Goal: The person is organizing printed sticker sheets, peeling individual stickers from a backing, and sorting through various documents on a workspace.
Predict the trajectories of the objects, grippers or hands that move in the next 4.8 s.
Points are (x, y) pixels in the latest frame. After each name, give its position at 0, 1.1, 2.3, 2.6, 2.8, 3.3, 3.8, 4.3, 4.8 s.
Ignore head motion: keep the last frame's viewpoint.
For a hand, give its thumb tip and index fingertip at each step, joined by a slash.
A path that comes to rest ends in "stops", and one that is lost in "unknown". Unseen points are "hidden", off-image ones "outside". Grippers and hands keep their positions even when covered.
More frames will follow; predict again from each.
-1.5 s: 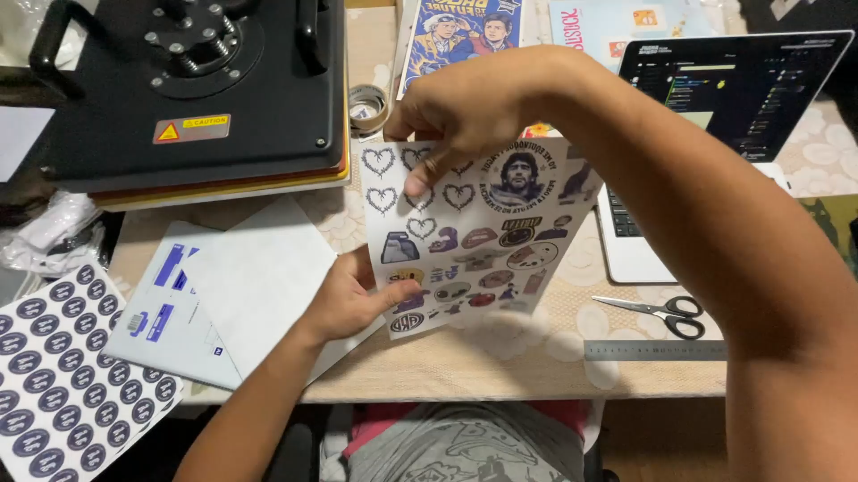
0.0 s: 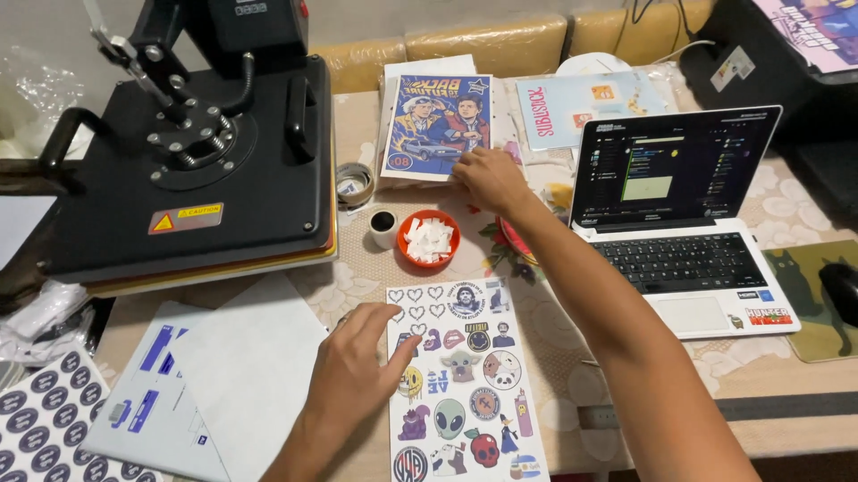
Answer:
colorful printed sticker sheet: (463, 386) (462, 310) stops
Sublistick paper pack in clear sleeve: (590, 107) (585, 105) (433, 157) (424, 341) (409, 423) (460, 446) (454, 474) (462, 414) (460, 402)
left hand: (414, 339)/(398, 311) (437, 389)/(422, 362) (323, 196)/(370, 151) (369, 379)/(372, 340) (312, 450)/(317, 398) (346, 418)/(355, 387) (378, 384)/(379, 364) (344, 374)/(357, 361) (527, 462)/(522, 419)
right hand: (455, 180)/(457, 180) (523, 159)/(527, 153) (443, 292)/(429, 294) outside outside (617, 469)/(604, 429) outside outside outside

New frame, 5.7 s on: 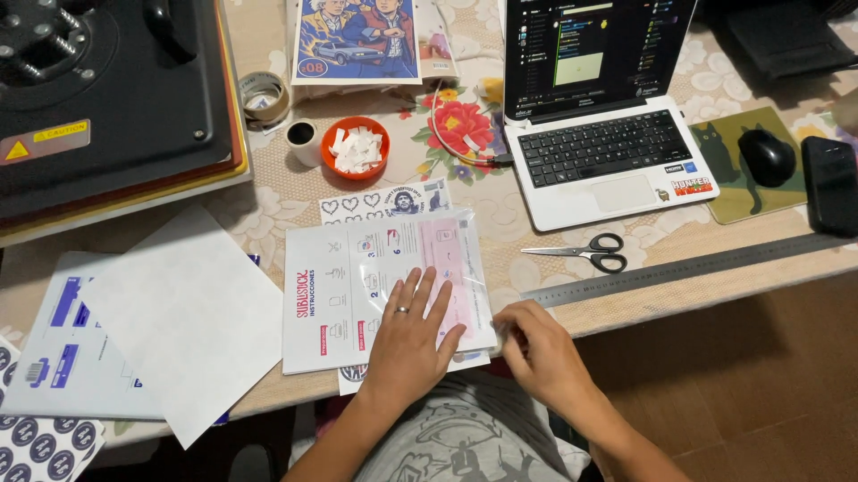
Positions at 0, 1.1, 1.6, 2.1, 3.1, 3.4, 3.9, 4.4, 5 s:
left hand: (464, 327)/(450, 282) (477, 302)/(454, 264) (474, 287)/(450, 255) (457, 269)/(455, 265) stops
right hand: (507, 334)/(495, 323) (496, 275)/(491, 268) (500, 260)/(497, 250) (479, 271)/(484, 253) (516, 255)/(514, 247) (518, 253)/(505, 253) (512, 278)/(481, 275) (484, 273)/(488, 253) (489, 262)/(492, 250)

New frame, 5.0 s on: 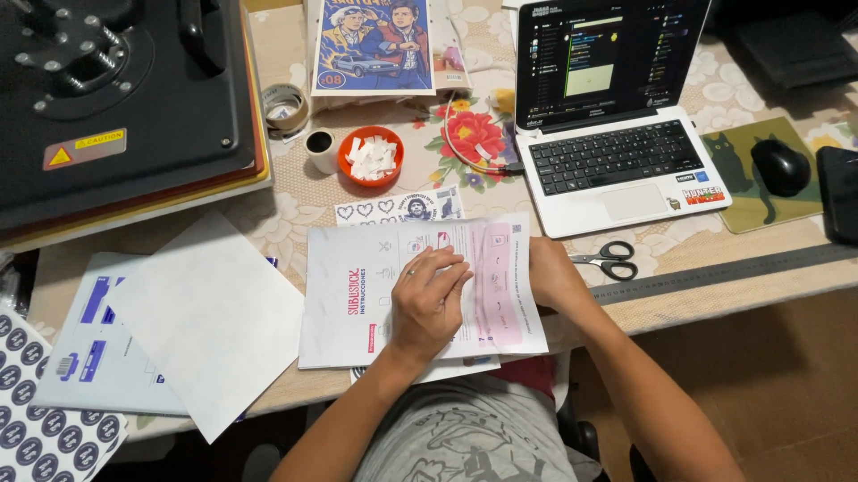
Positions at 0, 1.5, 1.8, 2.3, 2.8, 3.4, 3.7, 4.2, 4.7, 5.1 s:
Sublistick paper pack in clear sleeve: (405, 292) (393, 289) (390, 286) (388, 287) (394, 287) stops
white sheet with watermarked backing: hidden hidden (488, 265) (498, 273) (591, 262) (581, 275) (582, 271) (598, 258) (617, 239) (640, 231)
left hand: (469, 272)/(468, 268) (515, 280)/(513, 238) (485, 293)/(487, 247) (480, 290)/(478, 250) (502, 370)/(470, 276) (506, 368)/(491, 286) (546, 360)/(546, 290) (535, 340)/(516, 282) (541, 331)/(529, 275) (535, 331)/(503, 279)
right hand: (501, 269)/(504, 257) (497, 255)/(493, 247) (481, 253)/(483, 245) (505, 252)/(515, 231) (649, 214)/(680, 194) (618, 255)/(633, 222) (628, 265)/(621, 247) (681, 253)/(674, 237) (724, 232)/(720, 212) (760, 218)/(761, 197)

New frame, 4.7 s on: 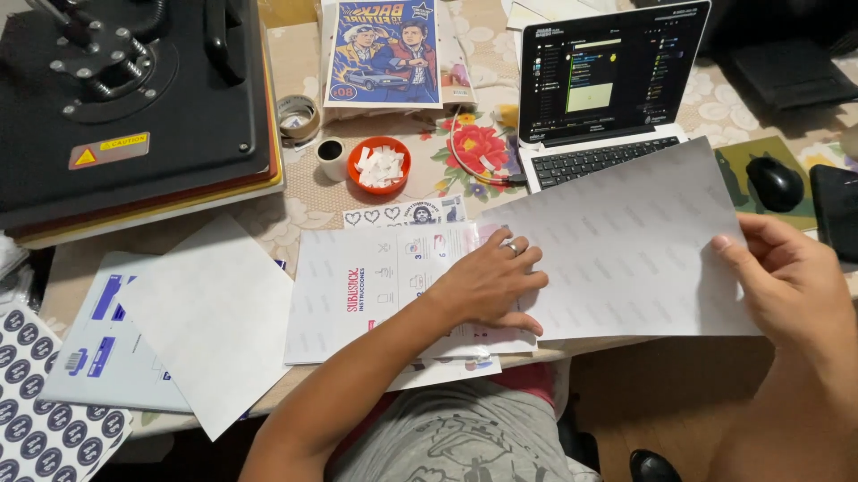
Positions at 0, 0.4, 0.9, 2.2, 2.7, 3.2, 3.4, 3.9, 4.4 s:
Sublistick paper pack in clear sleeve: (399, 292) (403, 292) (409, 292) (391, 293) (389, 291) (387, 292) (384, 292) (379, 290) (375, 287)
white sheet with watermarked backing: (617, 248) (639, 241) hidden (611, 230) stops
left hand: (542, 336)/(531, 281) (537, 336)/(506, 285) (492, 354)/(472, 305) (488, 374)/(466, 302) (483, 351)/(476, 311) (461, 344)/(472, 319) (461, 348)/(466, 335) (477, 345)/(464, 336) (460, 343)/(455, 337)
right hand: (719, 240)/(716, 222) (754, 229)/(755, 209) unknown

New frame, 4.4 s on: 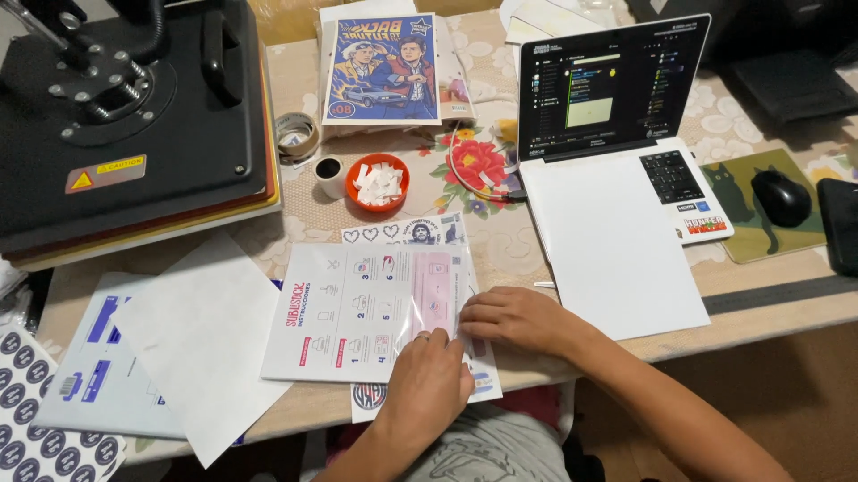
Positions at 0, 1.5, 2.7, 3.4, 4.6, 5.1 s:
Sublistick paper pack in clear sleeve: (370, 313) (362, 306) (358, 306) (343, 306) stops
left hand: (459, 367)/(454, 361) (451, 355)/(444, 353) (448, 358)/(436, 349) unknown
right hand: (476, 329)/(465, 327) (465, 331)/(450, 322) (455, 332)/(443, 323) (525, 329)/(522, 294) unknown

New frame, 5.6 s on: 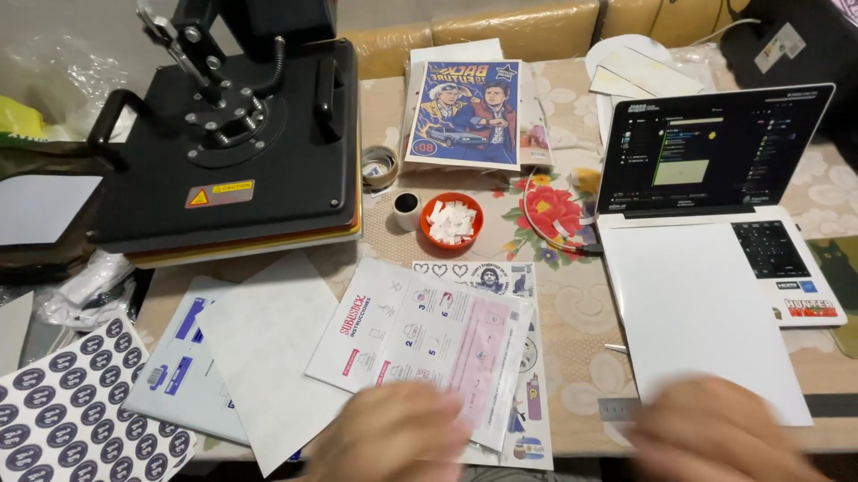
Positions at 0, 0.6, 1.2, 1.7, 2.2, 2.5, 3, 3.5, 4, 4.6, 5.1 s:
Sublistick paper pack in clear sleeve: (420, 351) (419, 348) (410, 335) (412, 332) (408, 333) (407, 334) (417, 329) (420, 328) (422, 329) (415, 329) (414, 326)
white sheet with watermarked backing: hidden hidden hidden hidden hidden hidden (510, 333) (529, 332) (587, 341) (559, 334) (558, 331)
left hand: (487, 479)/(485, 402) (526, 384)/(496, 350) (512, 353)/(491, 326) (492, 321)/(486, 288) (486, 296)/(500, 270) (484, 292)/(501, 262) (506, 315)/(496, 274) (512, 321)/(488, 278) (501, 322)/(486, 281) (518, 327)/(522, 304) (528, 330)/(527, 327)
right hand: (586, 427)/(564, 400) (523, 368)/(525, 364) (518, 339)/(509, 330) (519, 323)/(515, 302) (511, 316)/(506, 295) (505, 302)/(501, 293) (508, 293)/(516, 294) (532, 289)/(540, 294) (626, 298)/(625, 293) (567, 312)/(580, 288) (582, 327)/(594, 294)

